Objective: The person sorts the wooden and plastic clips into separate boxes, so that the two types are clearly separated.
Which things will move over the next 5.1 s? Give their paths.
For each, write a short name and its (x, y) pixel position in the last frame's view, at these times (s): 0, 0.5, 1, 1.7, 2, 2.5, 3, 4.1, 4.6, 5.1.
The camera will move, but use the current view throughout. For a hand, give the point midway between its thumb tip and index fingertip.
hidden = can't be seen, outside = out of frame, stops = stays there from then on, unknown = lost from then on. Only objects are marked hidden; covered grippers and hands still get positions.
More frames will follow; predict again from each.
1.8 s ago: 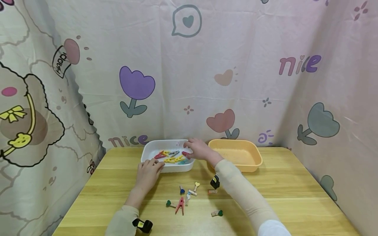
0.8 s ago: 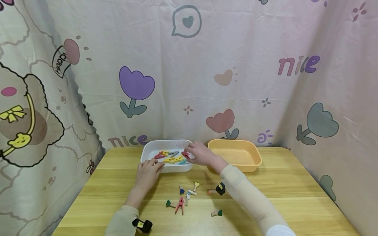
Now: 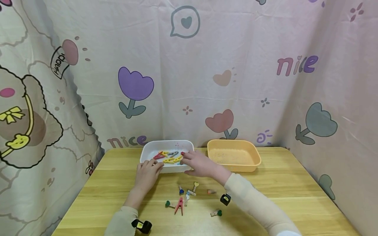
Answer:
red plastic clothespin: (180, 206) (180, 206) (180, 206) (179, 207) (178, 207) (180, 200) (180, 191) (181, 168) (179, 158) (176, 151)
right hand: (178, 171) (175, 187) (175, 203) (174, 208) (175, 207) (177, 202) (176, 193) (177, 170) (175, 159) (172, 154)

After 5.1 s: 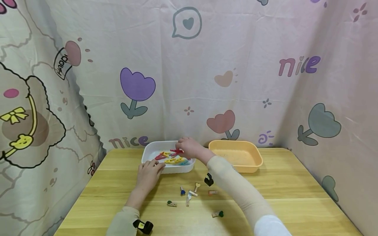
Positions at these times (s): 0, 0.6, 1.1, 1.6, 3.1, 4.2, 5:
red plastic clothespin: (177, 151) (169, 151) (164, 152) (163, 152) (161, 159) stops
right hand: (173, 154) (166, 154) (161, 155) (160, 155) (169, 153) (192, 158) (212, 161)

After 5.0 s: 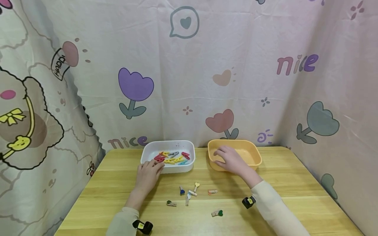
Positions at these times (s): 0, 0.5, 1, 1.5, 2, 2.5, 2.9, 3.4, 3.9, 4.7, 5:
left hand: (159, 168) (159, 168) (159, 168) (159, 168) (159, 168) (158, 166) (161, 167) (167, 183) (166, 200) (165, 206) (164, 206)
right hand: (211, 160) (226, 163) (238, 165) (243, 167) stops

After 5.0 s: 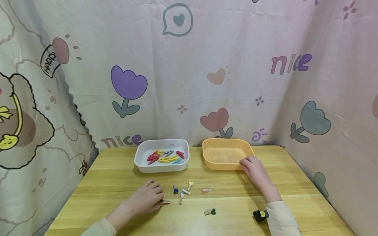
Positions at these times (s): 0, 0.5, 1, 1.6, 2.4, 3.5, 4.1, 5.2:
wooden clip with green heart: (165, 202) (166, 195) (171, 180) (184, 160) (202, 141) (211, 137) (213, 150) (213, 150)
left hand: (157, 205) (160, 197) (167, 183) (178, 160) (196, 143) (207, 140) (206, 139) (200, 143)

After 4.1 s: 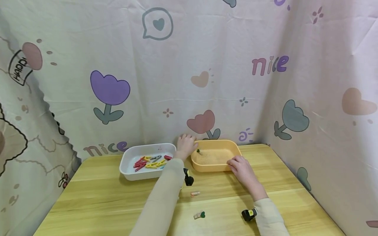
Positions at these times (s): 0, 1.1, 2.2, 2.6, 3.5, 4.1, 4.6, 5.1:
wooden clip with dark blue heart: (163, 196) (163, 196) (163, 196) (163, 196) (163, 196) (166, 196) (165, 189) (171, 179)
left hand: (194, 142) (187, 146) (168, 168) (162, 180) (157, 193) (157, 194) (157, 190) (163, 180)

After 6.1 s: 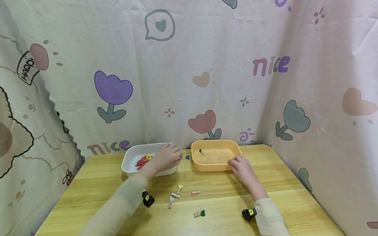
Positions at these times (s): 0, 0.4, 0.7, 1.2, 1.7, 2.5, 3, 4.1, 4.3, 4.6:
wooden clip with dark blue heart: (185, 157) (190, 151) (194, 149) (197, 147) (197, 147) (196, 155) stops
left hand: (177, 158) (182, 153) (187, 150) (190, 149) (191, 149) (192, 149) (191, 150) (182, 162) (179, 167) (177, 172)

